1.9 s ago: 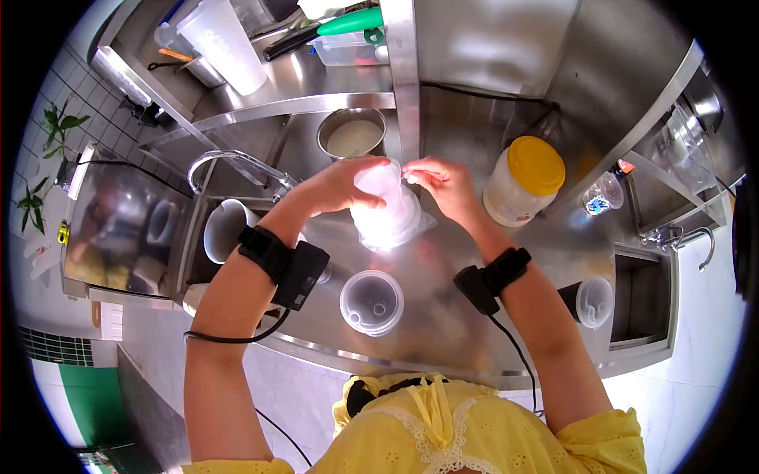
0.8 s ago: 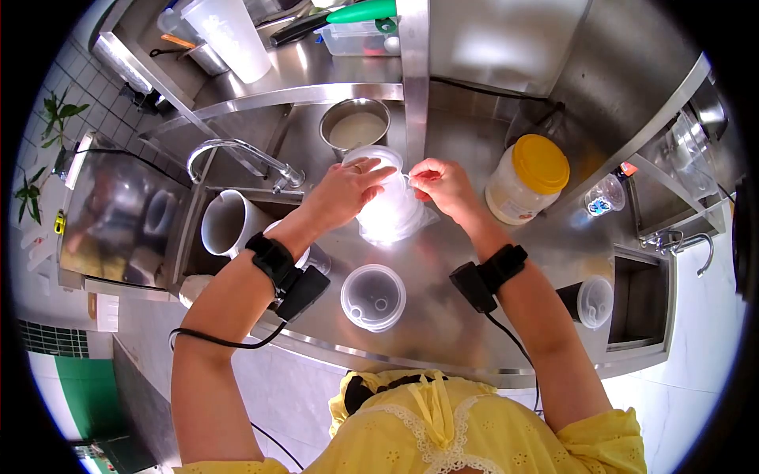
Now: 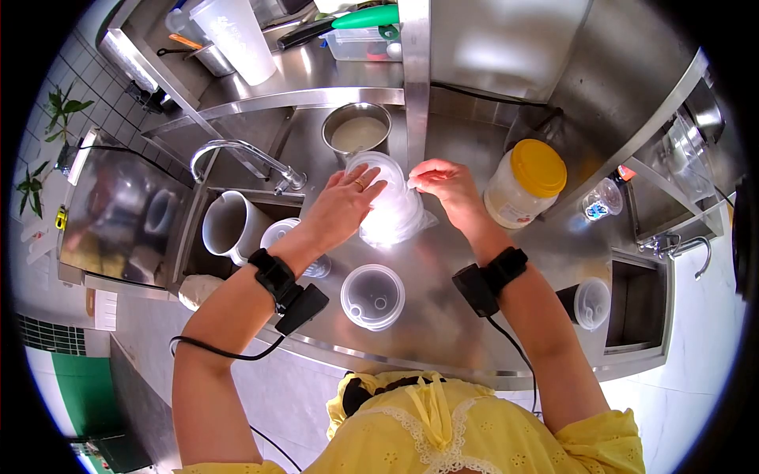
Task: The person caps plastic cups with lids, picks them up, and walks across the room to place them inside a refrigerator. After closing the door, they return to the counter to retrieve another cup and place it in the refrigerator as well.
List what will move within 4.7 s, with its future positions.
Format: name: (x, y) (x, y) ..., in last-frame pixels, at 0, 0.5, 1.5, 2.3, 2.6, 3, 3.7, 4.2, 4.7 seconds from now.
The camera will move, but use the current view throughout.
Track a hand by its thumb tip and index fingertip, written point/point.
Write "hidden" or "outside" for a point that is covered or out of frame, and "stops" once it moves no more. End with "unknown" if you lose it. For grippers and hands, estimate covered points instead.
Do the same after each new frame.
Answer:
translucent plastic cup lid: (374, 177) (373, 178) (373, 184) (342, 162) (364, 161) (374, 172) (349, 173) (376, 175) (382, 180)
left hand: (369, 209)/(383, 183) (371, 208)/(385, 184) (366, 213)/(383, 186) (355, 187)/(357, 168) (378, 190)/(381, 170) (351, 165)/(350, 150) (326, 177)/(334, 169) (357, 178)/(362, 172) (362, 169)/(362, 169)
right hand: (416, 180)/(414, 174) (417, 186)/(409, 180) (412, 188)/(407, 185) (404, 161)/(395, 167) (386, 152)/(383, 157) (387, 156)/(387, 157) (414, 201)/(398, 191) (392, 177)/(390, 174) (385, 175)/(374, 160)

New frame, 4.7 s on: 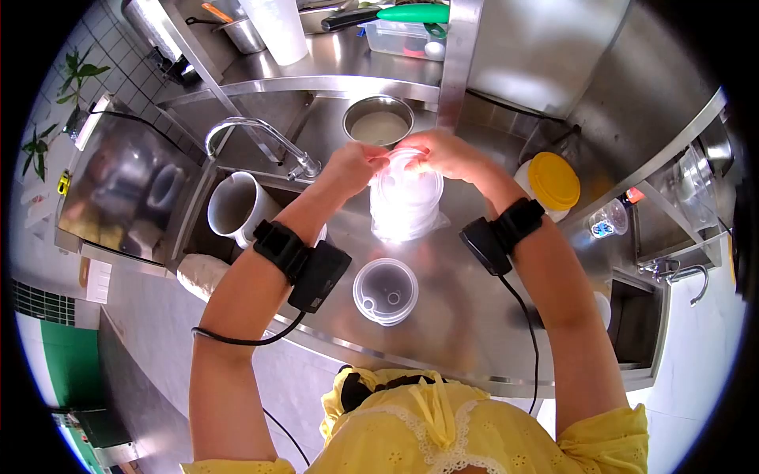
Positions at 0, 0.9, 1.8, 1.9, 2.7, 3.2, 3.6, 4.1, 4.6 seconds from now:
translucent plastic cup lid: (406, 175) (401, 153) (398, 176) (397, 177) (393, 166) (391, 162) (392, 174) (396, 182) (396, 185)
left hand: (387, 162)/(386, 162) (386, 172)/(383, 175) (371, 178)/(369, 180) (368, 174)/(365, 174) (375, 173)/(375, 156) (372, 175)/(378, 163) (375, 184)/(379, 175) (376, 190)/(380, 181) (376, 196)/(376, 185)
right hand: (410, 171)/(399, 155) (439, 178)/(436, 180) (411, 196)/(409, 196) (413, 198)/(411, 198) (428, 179)/(425, 174) (427, 183)/(423, 183) (426, 187)/(428, 187) (423, 197)/(426, 192) (430, 196)/(430, 190)

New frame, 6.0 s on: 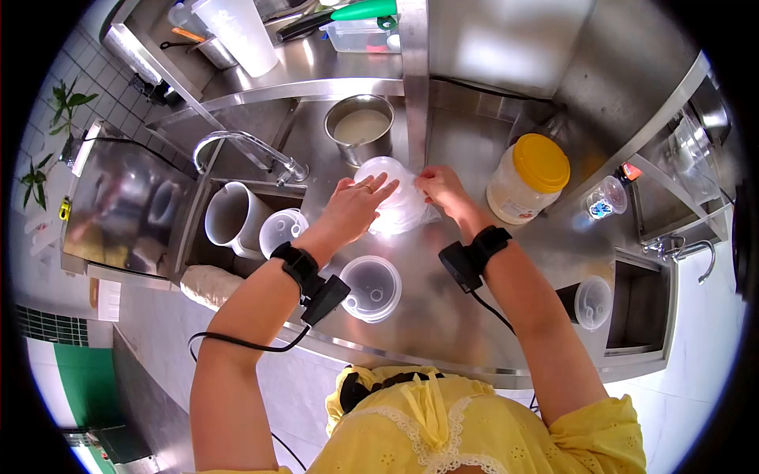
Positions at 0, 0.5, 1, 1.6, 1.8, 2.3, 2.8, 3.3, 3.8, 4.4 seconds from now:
clear plastic bag of cup lids: (397, 201) (397, 199) (398, 200) (390, 206) (396, 202) (442, 184) hidden hidden hidden hidden
left hand: (375, 214)/(395, 184) (372, 209)/(398, 182) (372, 210)/(396, 182) (395, 172)/(390, 159) (383, 193)/(368, 141) (361, 159)/(372, 123) unknown
right hand: (412, 178)/(415, 179) (402, 154)/(406, 150) (418, 184)/(413, 170) (389, 181)/(384, 146) (404, 164)/(399, 159) (570, 212)/(578, 185) unknown

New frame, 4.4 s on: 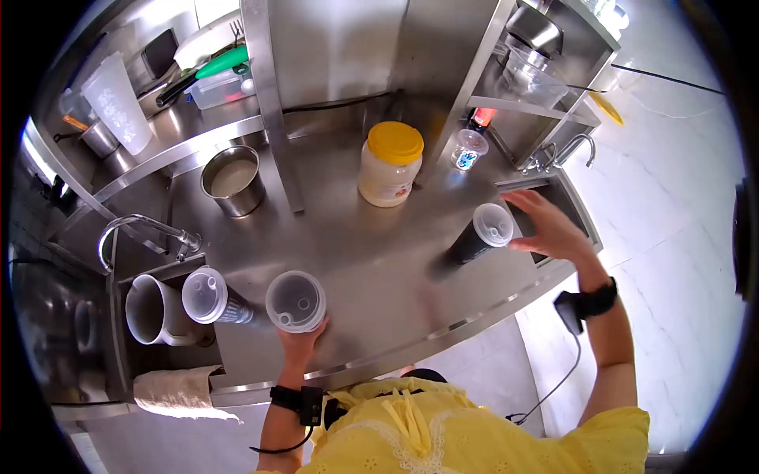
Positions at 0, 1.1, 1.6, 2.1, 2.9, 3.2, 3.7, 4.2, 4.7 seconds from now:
dark plastic cup with clear lid: (296, 303) outside outside hidden hidden hidden hidden hidden hidden
dark plastic cup with clear lid: (480, 235) hidden outside hidden hidden hidden hidden hidden hidden
left hand: (327, 322)/(308, 306) outside outside unknown
right hand: (516, 245)/(507, 195) (461, 324)/(429, 293) outside unknown

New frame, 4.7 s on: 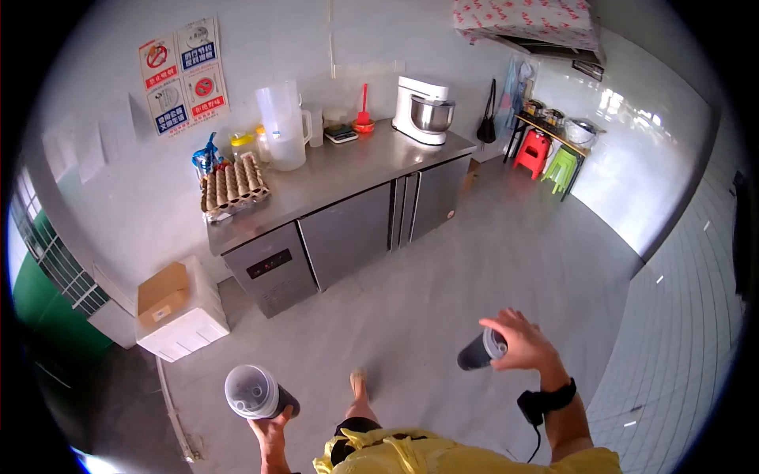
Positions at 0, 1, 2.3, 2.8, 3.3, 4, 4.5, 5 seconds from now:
dark plastic cup with clear lid: (262, 396) (346, 219) (488, 249) (482, 229) (431, 227) (396, 241) (389, 238) (367, 191)
dark plastic cup with clear lid: (482, 350) (377, 143) stops
stainless steel refrigerator door: (346, 236) (346, 236) (353, 240) (341, 273) (351, 284) stops
left hand: (290, 410)/(263, 389) (360, 214)/(336, 222) (485, 239)/(477, 256) (476, 218)/(470, 234) (433, 226)/(415, 234) (399, 245)/(384, 244) (398, 247)/(382, 244) (431, 287)/(420, 289)
right hand: (497, 361)/(486, 322) (379, 130)/(368, 121) (428, 222)/(425, 223) (417, 275)/(408, 283) (394, 212)/(391, 212) (390, 221)/(380, 224) (397, 232)/(380, 232) (365, 200)/(361, 186)

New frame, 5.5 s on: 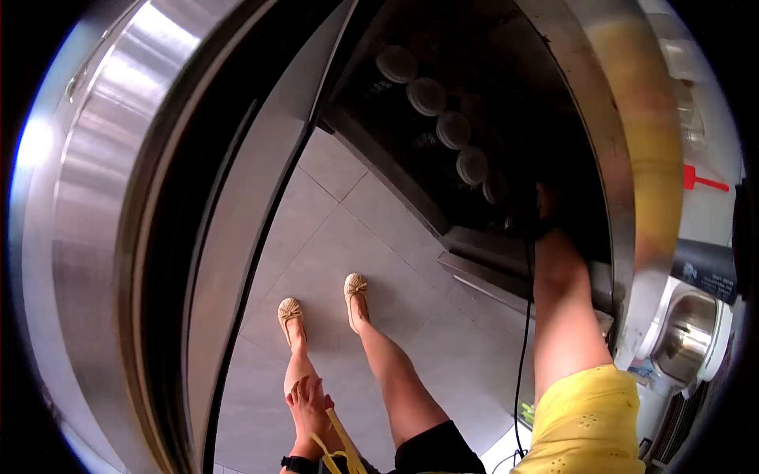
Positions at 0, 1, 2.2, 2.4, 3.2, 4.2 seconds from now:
dark plastic cup with clear lid: (707, 265) (707, 265) (707, 265) (707, 265) (499, 361) (529, 211)
left hand: (327, 400)/(318, 382) (351, 372)/(343, 355) (325, 410)/(316, 394) (329, 426)/(322, 410) (329, 423)/(324, 406) (339, 420)/(331, 403)
right hand: (536, 187)/(537, 197) (525, 184)/(524, 188) unknown

